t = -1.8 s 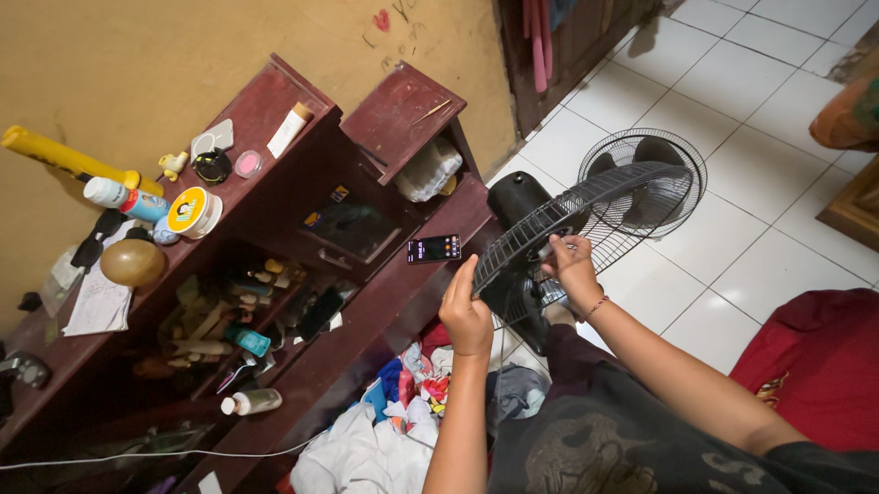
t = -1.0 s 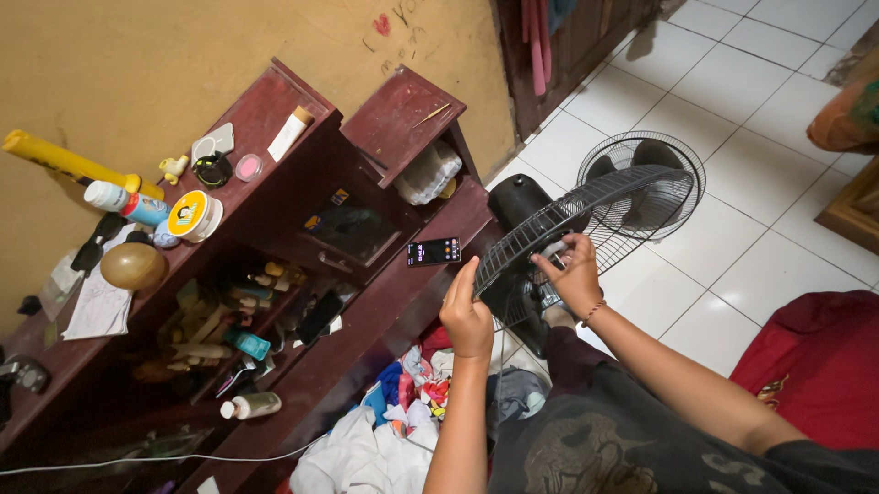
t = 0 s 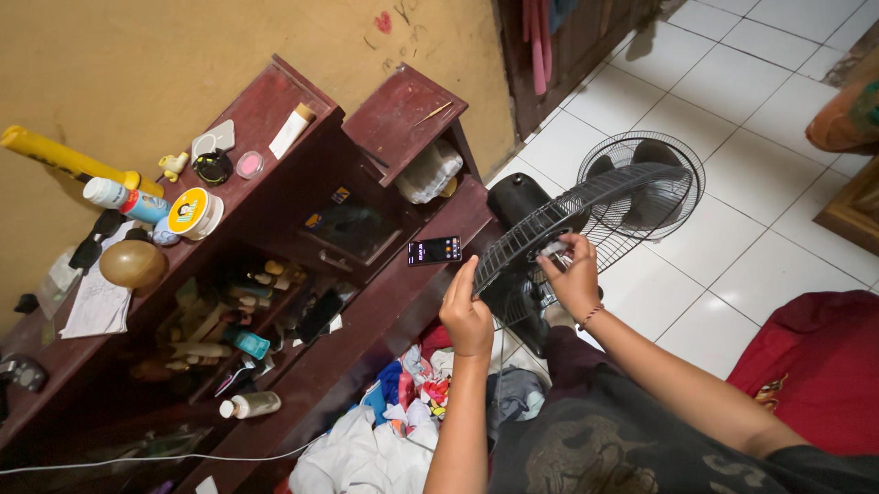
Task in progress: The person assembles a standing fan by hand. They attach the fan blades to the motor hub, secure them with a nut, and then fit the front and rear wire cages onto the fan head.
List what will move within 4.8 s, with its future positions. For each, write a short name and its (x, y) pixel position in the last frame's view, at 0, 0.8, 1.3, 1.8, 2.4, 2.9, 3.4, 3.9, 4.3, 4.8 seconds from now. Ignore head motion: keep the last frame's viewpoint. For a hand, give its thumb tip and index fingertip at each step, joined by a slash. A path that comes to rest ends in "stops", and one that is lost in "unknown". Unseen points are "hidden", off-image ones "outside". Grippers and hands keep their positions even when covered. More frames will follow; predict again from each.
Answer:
grey plastic lock nut: (556, 254) (566, 256) (561, 253) (562, 252) (569, 258) (577, 294) (641, 314) (715, 221) hidden hidden
left hand: (468, 298)/(472, 258) (468, 298)/(473, 258) (468, 299)/(474, 260) (468, 299)/(473, 260) (468, 300)/(473, 261) (469, 298)/(474, 259) (470, 298)/(475, 259) (470, 299)/(476, 260) (472, 300)/(478, 261) (462, 307)/(451, 294)
right hand: (540, 259)/(565, 237) (548, 248)/(564, 244) (539, 257)/(567, 237) (544, 253)/(568, 238) (550, 260)/(573, 247) (592, 282)/(587, 279) (653, 289)/(646, 287) (671, 213)/(703, 192) (675, 183)/(682, 182) (678, 183)/(679, 183)

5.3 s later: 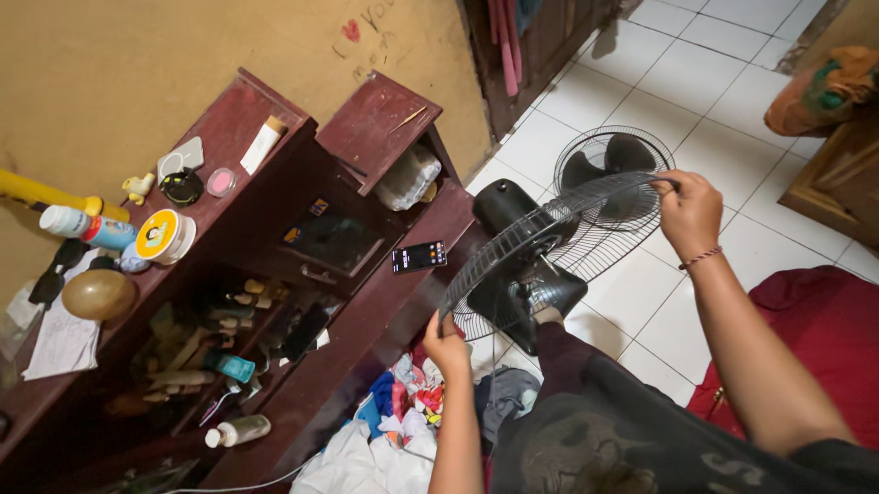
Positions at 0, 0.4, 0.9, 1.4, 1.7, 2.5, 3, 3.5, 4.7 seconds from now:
black wire rear fan cage: (552, 244) (549, 246) (552, 247) (553, 250) (553, 250) (562, 253) (576, 284) (576, 327) (702, 335)
left hand: (447, 312)/(446, 306) (446, 315)/(442, 305) (450, 318)/(446, 306) (451, 317)/(447, 307) (450, 318)/(446, 308) (454, 324)/(449, 312) (460, 343)/(456, 333) (454, 390)/(458, 387) (564, 402)/(565, 398)
right hand: (656, 181)/(658, 177) (658, 181)/(660, 178) (659, 180)/(660, 181) (663, 183)/(665, 184) (664, 185)/(665, 186) (679, 191)/(680, 192) (710, 230)/(709, 229) (690, 264)/(703, 269) (873, 234)/outside

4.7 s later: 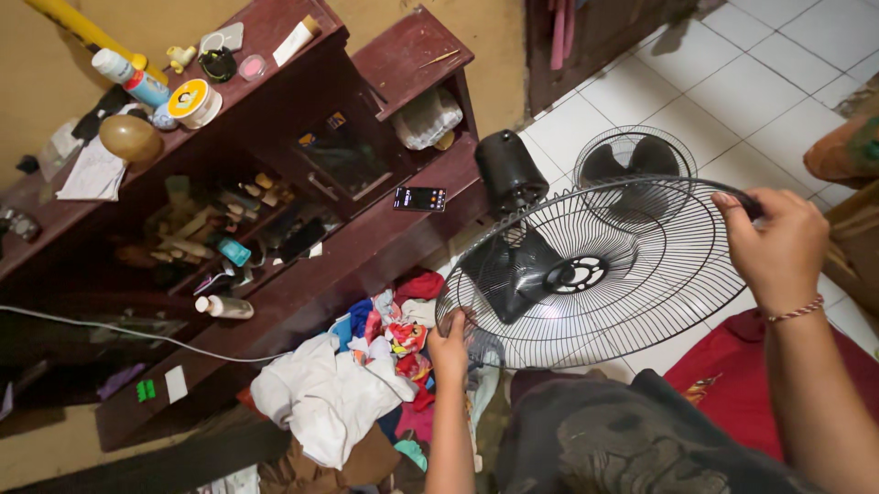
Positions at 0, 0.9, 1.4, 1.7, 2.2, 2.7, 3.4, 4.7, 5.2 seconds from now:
black wire rear fan cage: (577, 273) (613, 271) (608, 263) (624, 258) (690, 236) (739, 213) (705, 112) (722, 100) (700, 127)
left hand: (459, 315)/(464, 314) (469, 291)/(488, 288) (469, 257)/(490, 256) (483, 251)/(502, 249) (549, 228)/(564, 230) (602, 213)/(617, 215) (584, 127)/(593, 133) (632, 141)/(633, 138) (638, 164)/(635, 165)
right hand: (720, 203)/(739, 208) (789, 199)/(803, 208) (798, 213)/(805, 219) (809, 225)/(830, 220) (866, 226)/outside outside (854, 103)/(861, 98) (831, 63)/(829, 61) (780, 95)/(773, 97)

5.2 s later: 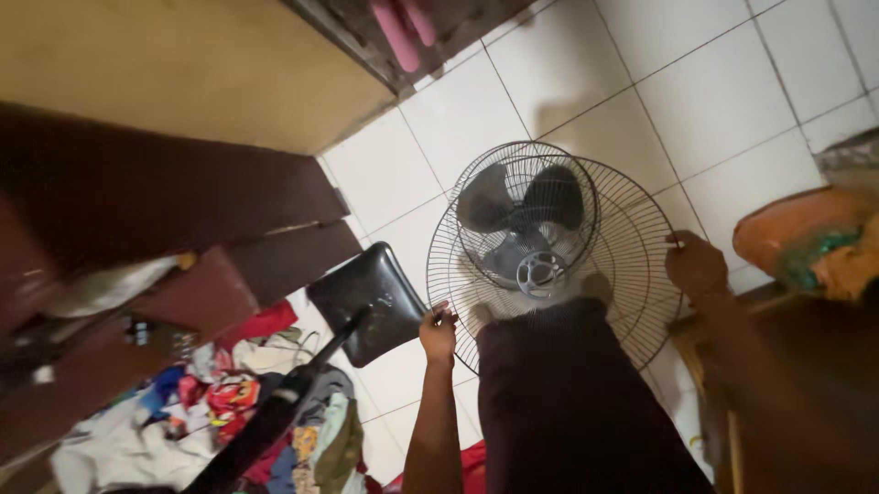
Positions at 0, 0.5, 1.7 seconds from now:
black wire rear fan cage: (545, 269) (534, 240) (529, 230)
left hand: (448, 311)/(447, 304) (465, 283)/(459, 277) (517, 283)/(485, 275)
right hand: (674, 250)/(669, 238) (624, 216)/(619, 211) (536, 252)/(537, 239)

